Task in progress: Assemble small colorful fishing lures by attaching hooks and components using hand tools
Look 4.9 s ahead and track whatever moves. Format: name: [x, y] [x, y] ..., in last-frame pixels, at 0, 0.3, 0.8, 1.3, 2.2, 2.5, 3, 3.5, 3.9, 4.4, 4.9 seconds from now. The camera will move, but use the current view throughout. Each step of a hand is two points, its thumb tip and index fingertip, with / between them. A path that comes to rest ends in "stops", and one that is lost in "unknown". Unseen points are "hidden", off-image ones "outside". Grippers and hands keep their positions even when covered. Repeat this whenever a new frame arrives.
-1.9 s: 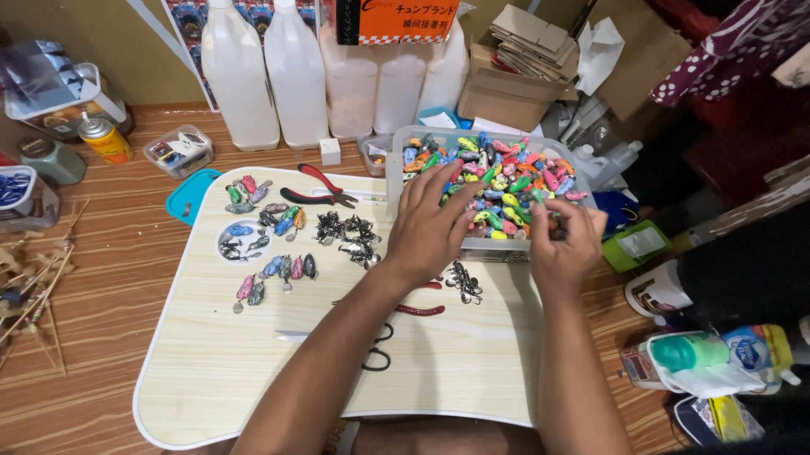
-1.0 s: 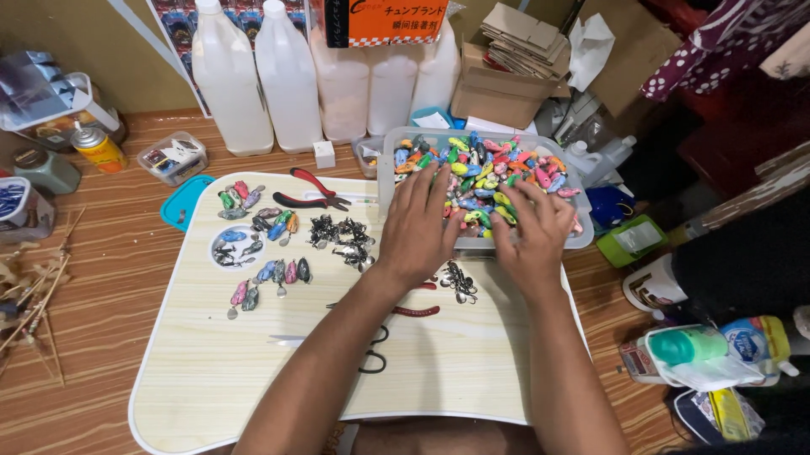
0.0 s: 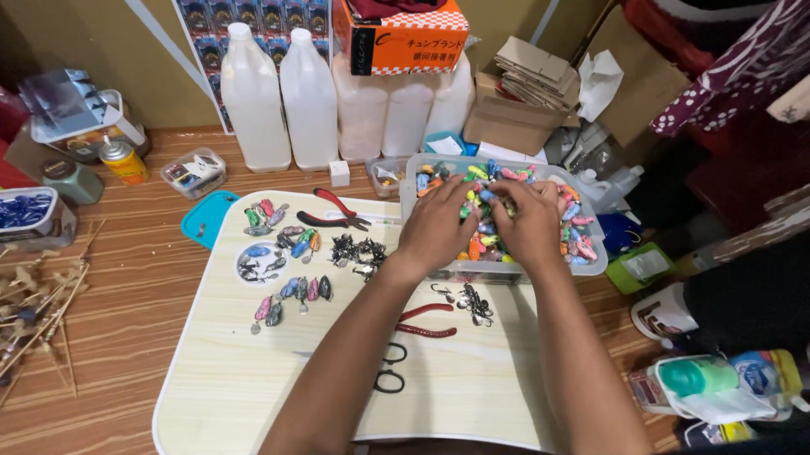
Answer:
white lure body: hidden hidden hidden hidden hidden [488, 232] [496, 229] [411, 239] [304, 205] [328, 238] [345, 247]
pink lure body: hidden [484, 191] [500, 202] [535, 217] hidden hidden hidden hidden hidden hidden hidden
left hand: [478, 216]/[476, 184] [476, 221]/[477, 189] [468, 208]/[472, 194] [461, 207]/[471, 188] [470, 214]/[478, 187] [468, 214]/[479, 193] [470, 215]/[471, 199] [409, 249]/[418, 227] [309, 219]/[302, 188] [328, 253]/[335, 229] [340, 268]/[348, 232]
right hand: [494, 205]/[490, 190] [486, 201]/[482, 187] [512, 204]/[506, 198] [548, 223]/[545, 210] [484, 243]/[482, 229] [488, 241]/[488, 229] [497, 237]/[505, 228] [436, 269]/[440, 265] [403, 303]/[389, 291] [383, 326]/[375, 315] [390, 321]/[381, 308]

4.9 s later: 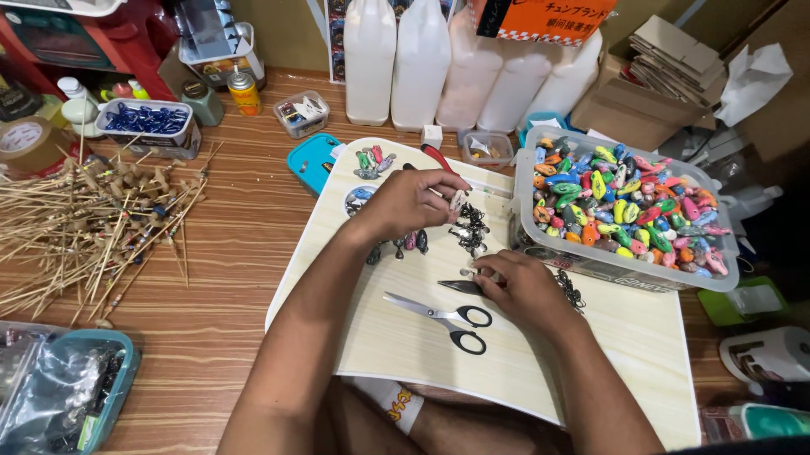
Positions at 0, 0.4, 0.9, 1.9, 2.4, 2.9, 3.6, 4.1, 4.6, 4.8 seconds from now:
white lure body: [457, 201] [463, 203] [459, 197] [502, 239] [482, 229] [478, 212] [496, 225] [509, 232] [496, 229] [501, 254]
metal hook with wire and blade: [471, 268] [471, 269] [476, 269] [481, 270] [481, 270] [498, 257] [527, 238] [530, 242] [512, 250] hidden
left hand: [449, 221]/[462, 187] [454, 227]/[471, 186] [459, 213]/[466, 181] [492, 253]/[500, 233] [483, 236]/[497, 215] [482, 223]/[484, 198] [478, 205]/[503, 205] [510, 240]/[516, 227] [510, 241]/[505, 224] [513, 267]/[512, 252]
right hand: [481, 284]/[473, 270] [479, 284]/[473, 273] [478, 281]/[476, 272] [510, 246]/[514, 233] [506, 261]/[500, 243] [477, 278]/[476, 273] [526, 244]/[538, 244] [525, 247]/[549, 248] [514, 264]/[522, 246] [538, 249]/[506, 262]

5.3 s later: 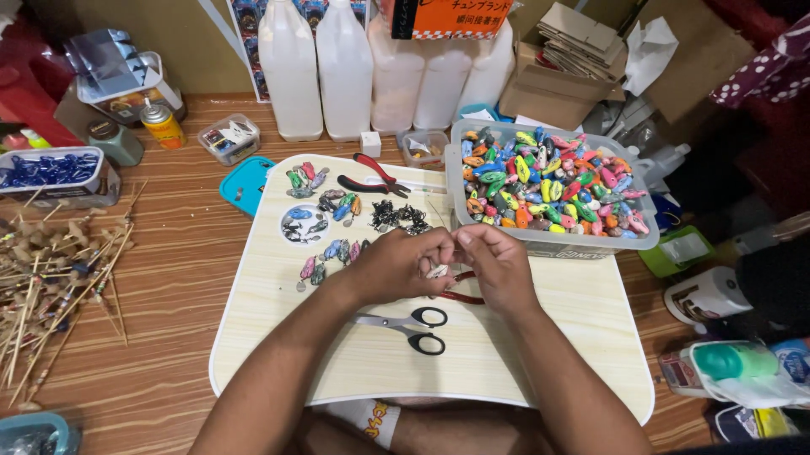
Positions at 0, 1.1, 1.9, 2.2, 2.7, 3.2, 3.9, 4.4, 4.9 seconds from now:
white lure body: [438, 269] [456, 222] [461, 232] [452, 219] [450, 217] [442, 221] [444, 225] stops
metal hook with wire and blade: hidden hidden hidden [467, 231] [469, 225] [461, 230] [448, 238] [455, 239] [461, 240]
left hand: [444, 284]/[442, 265] [451, 243]/[451, 210] [457, 252]/[467, 214] [453, 247]/[453, 201] [452, 251]/[450, 201] [445, 227]/[441, 208] [445, 225]/[442, 210] [447, 233]/[449, 207] [446, 235]/[448, 211]
right hand: [464, 235]/[452, 232] [465, 234]/[467, 217] [473, 233]/[466, 231] [497, 220]/[474, 213] [492, 220]/[483, 215] [453, 242]/[454, 236] [457, 242]/[456, 244] [461, 240]/[467, 231] [461, 248]/[469, 237]

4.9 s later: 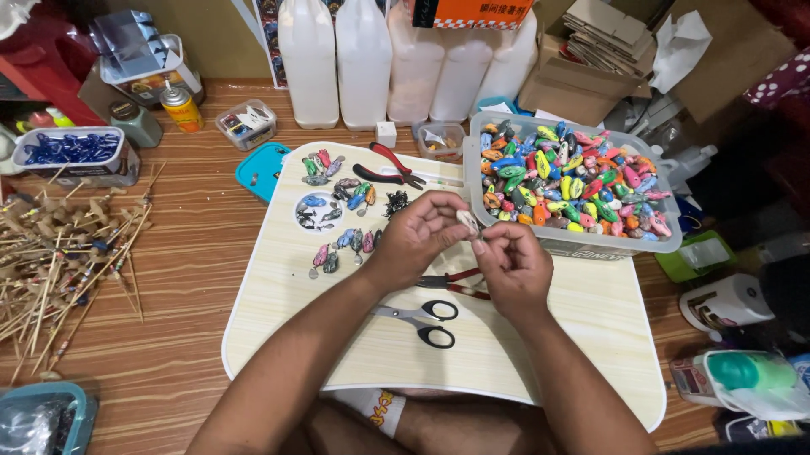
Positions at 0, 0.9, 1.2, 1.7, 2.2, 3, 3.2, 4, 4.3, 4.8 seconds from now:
white lure body: [467, 221] [463, 215] [464, 221] [468, 223] [468, 225] [463, 218] [454, 213] [447, 208] [451, 214] [463, 230]
metal hook with wire and blade: [478, 235] [482, 222] [479, 226] hidden hidden hidden hidden [463, 230] [462, 232] hidden
left hand: [464, 230]/[466, 205] [437, 205]/[466, 192] [436, 205]/[468, 196] [471, 246]/[476, 202] [470, 245]/[475, 203] [453, 220]/[468, 200] [443, 206]/[457, 188] [428, 201]/[448, 185] [433, 205]/[455, 191] [443, 224]/[466, 211]
right hand: [478, 244]/[486, 233] [518, 228]/[498, 217] [489, 233]/[482, 223] [475, 237]/[474, 230] [475, 233]/[476, 226] [518, 224]/[498, 209] [494, 231]/[480, 215] [467, 240]/[469, 230] [468, 242]/[472, 233] [468, 245]/[474, 241]

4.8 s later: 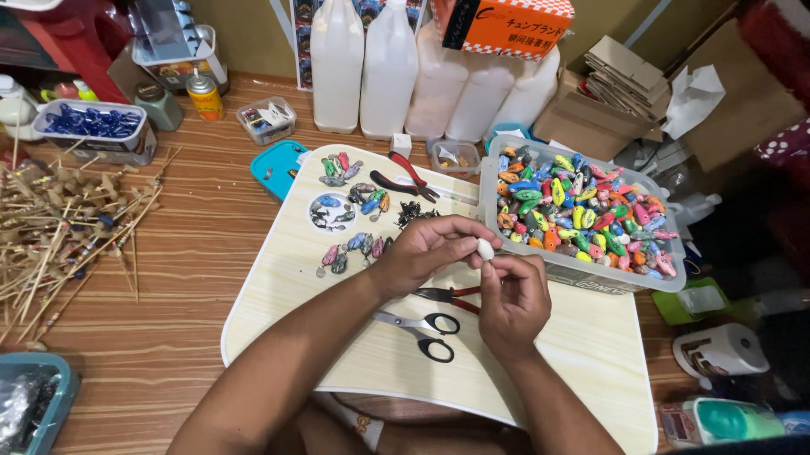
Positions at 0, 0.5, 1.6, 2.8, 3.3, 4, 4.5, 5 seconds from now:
white lure body: [485, 249] [488, 254] [493, 266] [492, 269] [489, 263] [487, 264] [469, 230] [477, 242]
left hand: [468, 240]/[491, 231] [474, 247]/[496, 239] [478, 263]/[498, 255] [483, 267]/[495, 263] [481, 257]/[490, 254] [481, 259]/[485, 258] [456, 218]/[478, 209] [479, 253]/[478, 230]
right hand: [487, 264]/[493, 261] [487, 265]/[491, 263] [489, 268]/[495, 271] [485, 268]/[491, 271] [487, 270]/[486, 267] [486, 270]/[484, 266] [469, 272]/[470, 258] [462, 276]/[463, 268]

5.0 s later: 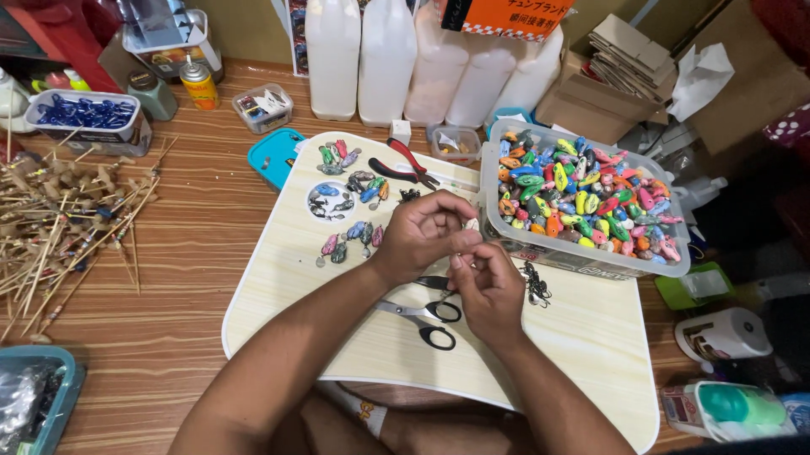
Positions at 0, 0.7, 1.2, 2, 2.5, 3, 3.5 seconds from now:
white lure body: [472, 226] [461, 210] [484, 227] [491, 233] [494, 237] [491, 243] [465, 237]
left hand: [474, 237]/[473, 214] [458, 211]/[465, 195] [472, 230]/[490, 215] [483, 238]/[497, 226] [484, 244]/[490, 232] [488, 251]/[488, 238] [478, 240]/[486, 227]
right hand: [458, 262]/[459, 253] [456, 257]/[458, 249] [492, 241]/[498, 228] [506, 242]/[505, 225] [555, 228]/[543, 220] [555, 227]/[545, 220] [564, 224]/[559, 217]

